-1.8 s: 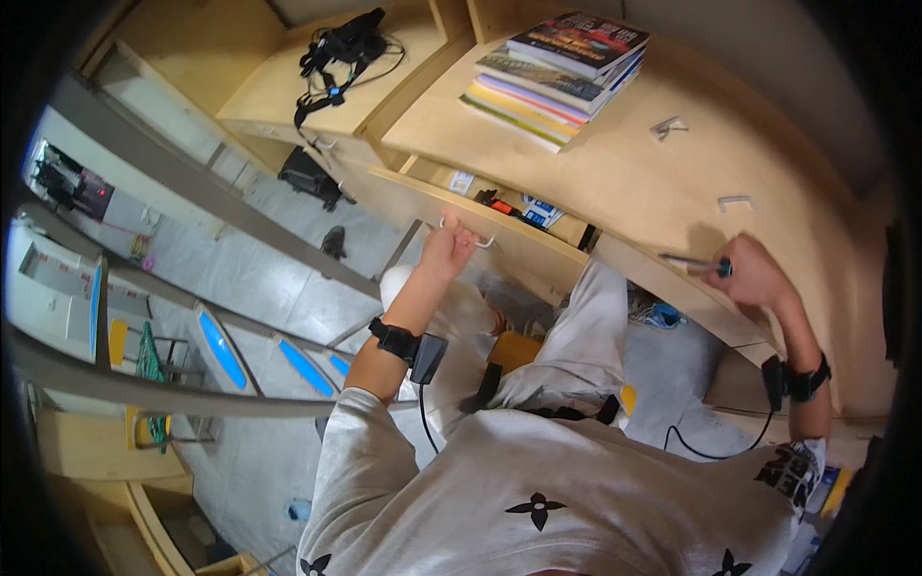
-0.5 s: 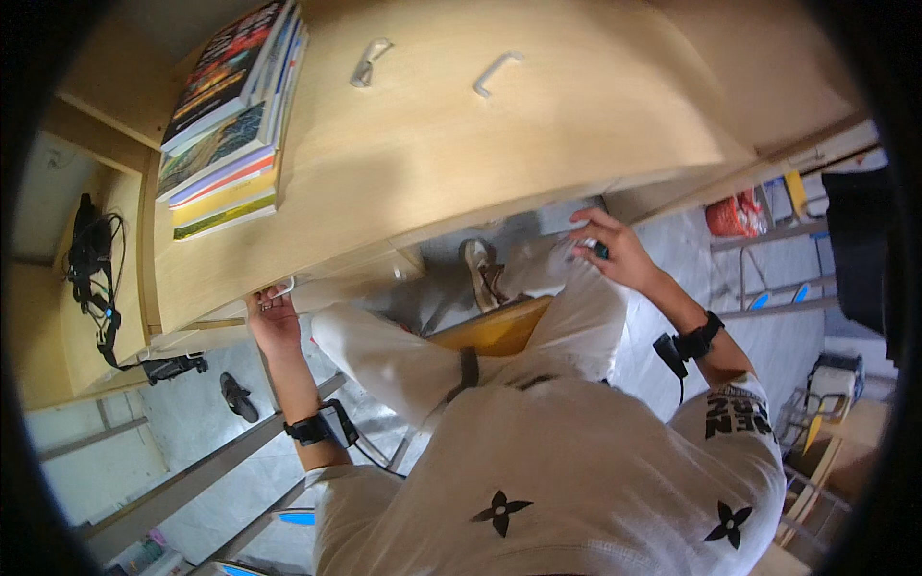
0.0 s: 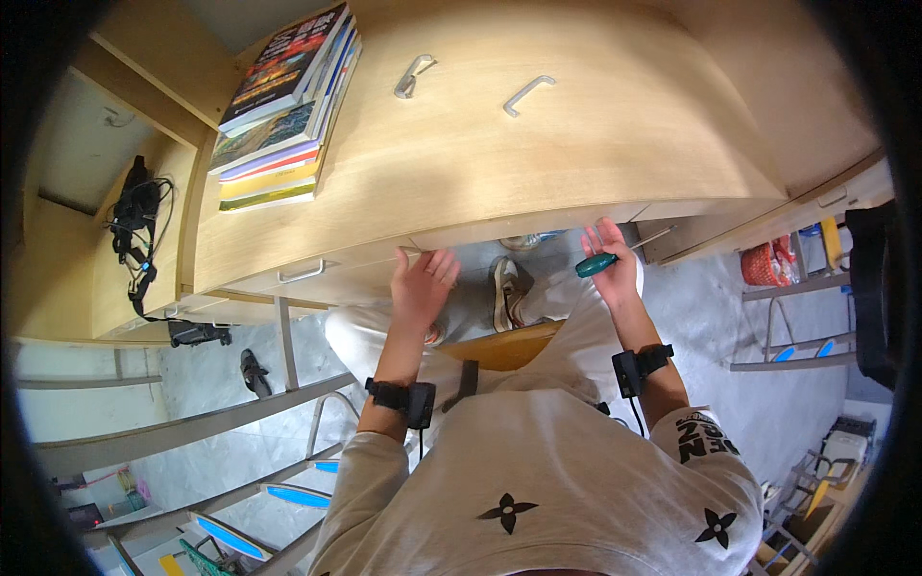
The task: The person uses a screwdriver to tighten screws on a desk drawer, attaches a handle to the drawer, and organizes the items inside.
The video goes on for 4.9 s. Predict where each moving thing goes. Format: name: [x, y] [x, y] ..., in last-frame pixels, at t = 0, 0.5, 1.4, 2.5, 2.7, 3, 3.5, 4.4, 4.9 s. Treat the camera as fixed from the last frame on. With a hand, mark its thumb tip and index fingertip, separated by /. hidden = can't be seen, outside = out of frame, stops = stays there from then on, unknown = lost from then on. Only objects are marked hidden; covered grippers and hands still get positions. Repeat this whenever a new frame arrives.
wooden drawer with papers and white cable: [519, 226] [515, 222] [535, 267] [542, 286] stops
green-handled screwdriver: [614, 255] [608, 245] [622, 305] [688, 150] [658, 122] [643, 109] [681, 132] stops
silver U-shaped drawer handle: [527, 91] [527, 91] [527, 91] [527, 91] [527, 91] [527, 91] [528, 105] [380, 264] [369, 276]
left hand: [398, 247]/[439, 245] [399, 242]/[436, 239] [417, 292]/[440, 279] [393, 331]/[406, 332] [370, 349]/[379, 348] [372, 342]/[385, 342] [339, 305]/[355, 304] [375, 267]/[386, 261] [362, 273]/[374, 270]
right hand: [607, 245]/[603, 220] [601, 235]/[600, 220] [620, 294]/[616, 290] [686, 165]/[690, 165] [663, 135]/[667, 127] [625, 100]/[627, 87] [523, 117]/[530, 111] [429, 75]/[420, 75] [419, 78]/[410, 81]

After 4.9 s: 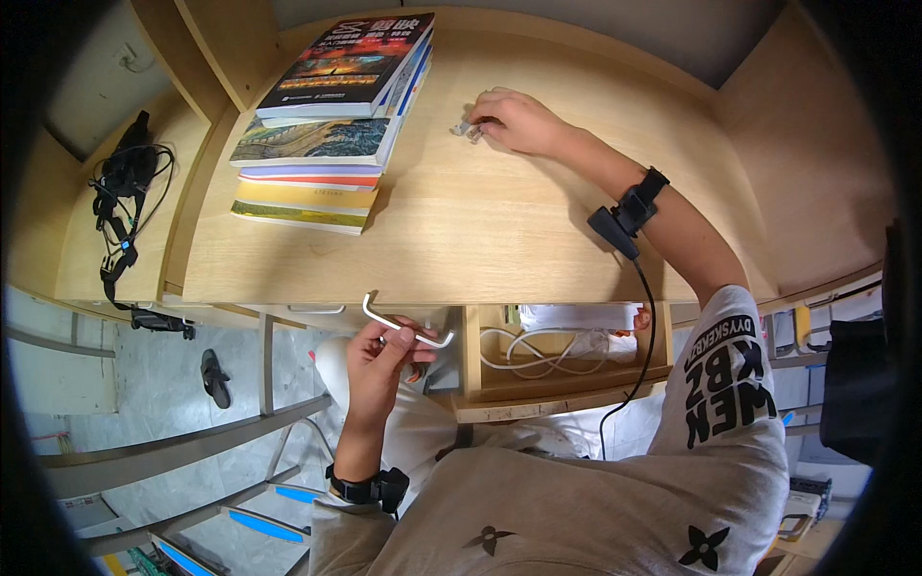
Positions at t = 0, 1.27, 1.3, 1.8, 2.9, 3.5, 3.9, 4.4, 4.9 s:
silver U-shaped drawer handle: [405, 328] [462, 453] [464, 451] [565, 422] hidden [453, 427] [455, 422] [427, 465] [523, 456]
small metal screws: [474, 131] [621, 405] [620, 408] [617, 387] [566, 360] [560, 378] [556, 377] hidden hidden
left hand: [404, 327]/[414, 325] [476, 458]/[472, 448] [483, 459]/[479, 451] [563, 419]/[570, 420] [499, 444]/[503, 441] [453, 427]/[465, 420] [438, 430]/[465, 393] [431, 467]/[434, 461] [516, 436]/[527, 435]
right hand: [490, 122]/[477, 122] [625, 407]/[625, 400] [624, 408]/[625, 402] [624, 388]/[619, 382] [569, 365]/[565, 362] [563, 367]/[559, 369] [555, 365]/[554, 367] [545, 381]/[547, 380] [553, 366]/[544, 368]

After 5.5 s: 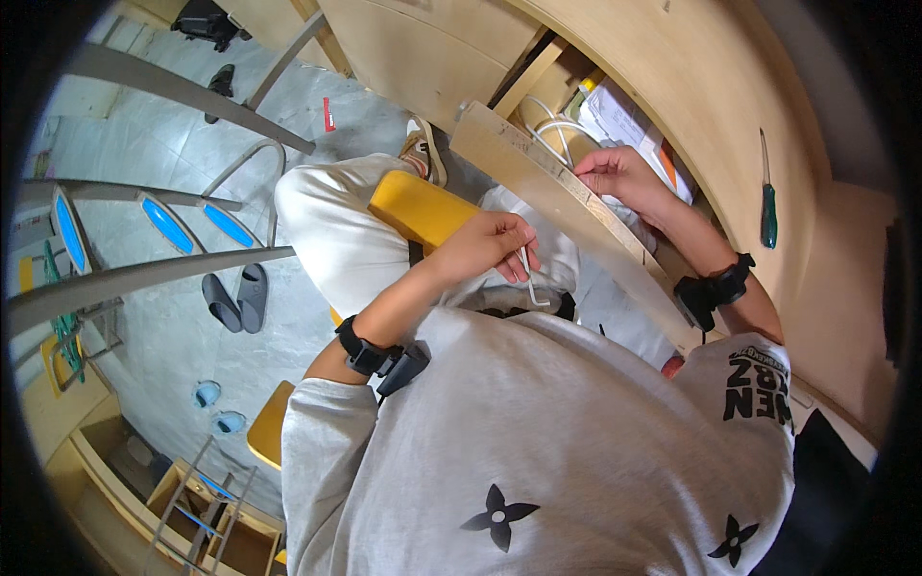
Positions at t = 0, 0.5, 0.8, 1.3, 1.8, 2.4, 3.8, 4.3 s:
silver U-shaped drawer handle: [529, 276] [547, 252] [556, 252] stops
left hand: [532, 227]/[534, 247] [545, 220]/[552, 235] [555, 221]/[562, 234] [553, 221]/[561, 238] [557, 231]/[561, 242] [557, 236]/[551, 240] [558, 232]/[560, 247] [557, 232]/[562, 248]
right hand: [582, 180]/[577, 179] [580, 184]/[571, 181] [579, 185]/[570, 182] [579, 188]/[567, 183] [580, 193]/[569, 189] stops

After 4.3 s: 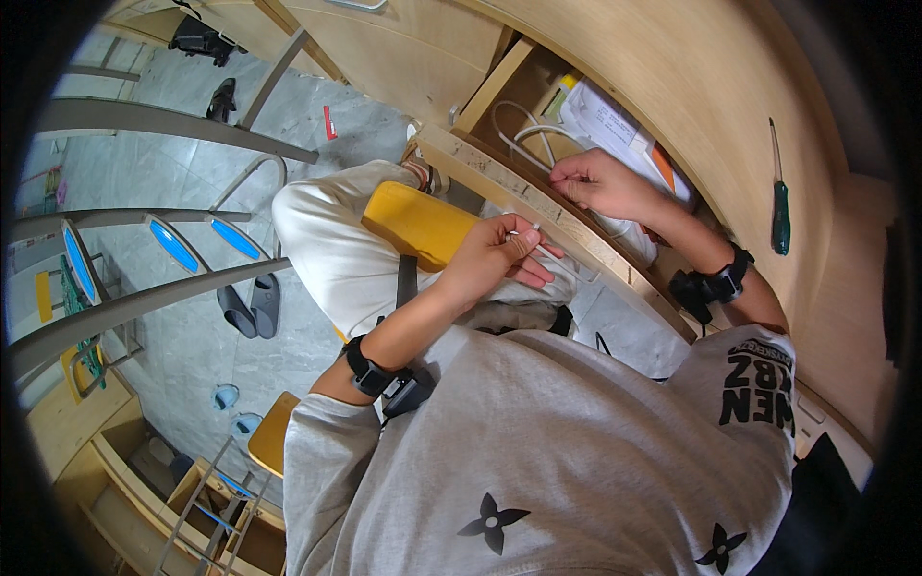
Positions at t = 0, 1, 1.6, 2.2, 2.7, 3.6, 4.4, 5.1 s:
left hand: [537, 228]/[545, 244] [536, 224]/[544, 243] [533, 226]/[540, 242] [537, 223]/[542, 242] [533, 226]/[538, 242] [576, 256]/[583, 260] stops
right hand: [560, 188]/[552, 189] [560, 191]/[549, 187] [555, 190]/[553, 191] [558, 184]/[551, 183] [555, 188]/[548, 183] [628, 234]/[615, 229] [623, 224]/[611, 220] [616, 224]/[610, 224]

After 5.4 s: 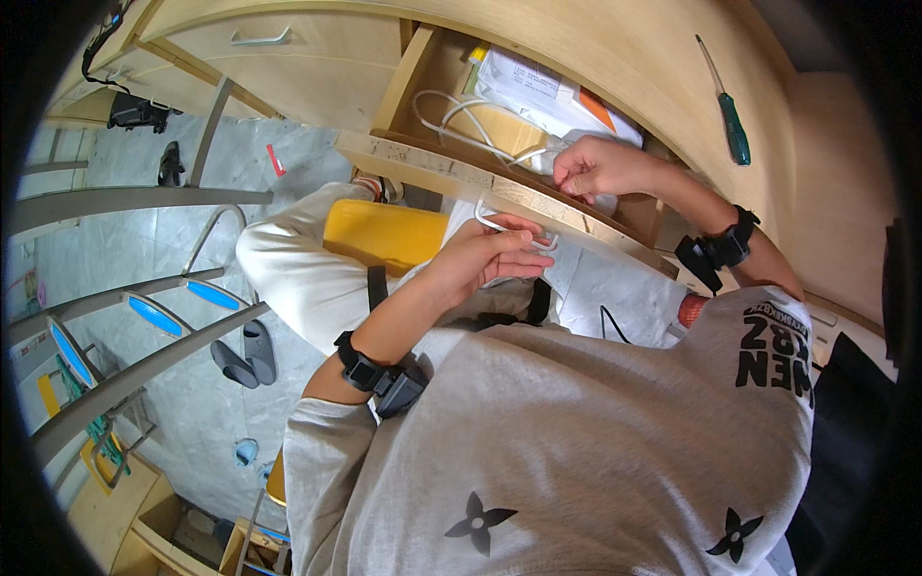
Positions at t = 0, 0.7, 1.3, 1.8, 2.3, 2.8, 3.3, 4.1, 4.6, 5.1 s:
silver U-shaped drawer handle: [514, 233] [515, 230] [516, 231] [517, 229] [517, 229] [517, 229] [519, 228] [524, 219] stops

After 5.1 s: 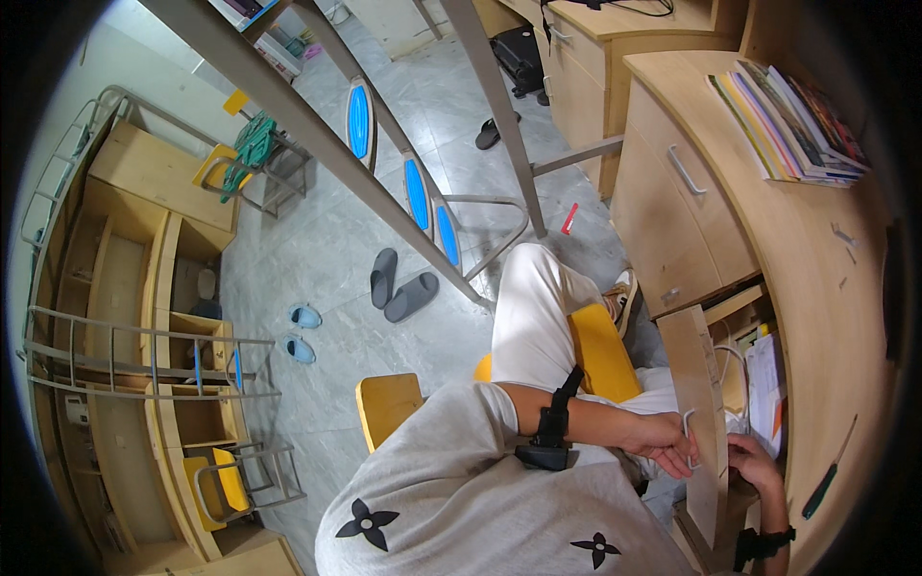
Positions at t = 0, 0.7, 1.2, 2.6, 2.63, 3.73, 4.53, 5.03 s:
wooden drawer with papers and white cable: [726, 418] [726, 433] [716, 388] [699, 392] stops
green-handled screwdriver: [833, 469] [833, 469] [833, 469] [833, 469] [833, 469] [840, 412] [780, 369] [762, 358]
silver U-shaped drawer handle: [689, 439] [687, 462] [654, 432] hidden hidden hidden hidden hidden
left hand: [692, 453]/[695, 455] [686, 452]/[689, 455] [663, 437]/[670, 439] [600, 393]/[614, 378] [602, 394]/[616, 378] [626, 413]/[640, 397] [633, 411]/[644, 397] [636, 403]/[644, 396]
right hand: [725, 452]/[718, 451] [717, 448]/[712, 460] [694, 445]/[696, 460] [689, 447]/[690, 446] [689, 447]/[691, 447] [842, 451]/[853, 431] [774, 390]/[778, 374] [734, 404]/[722, 397]

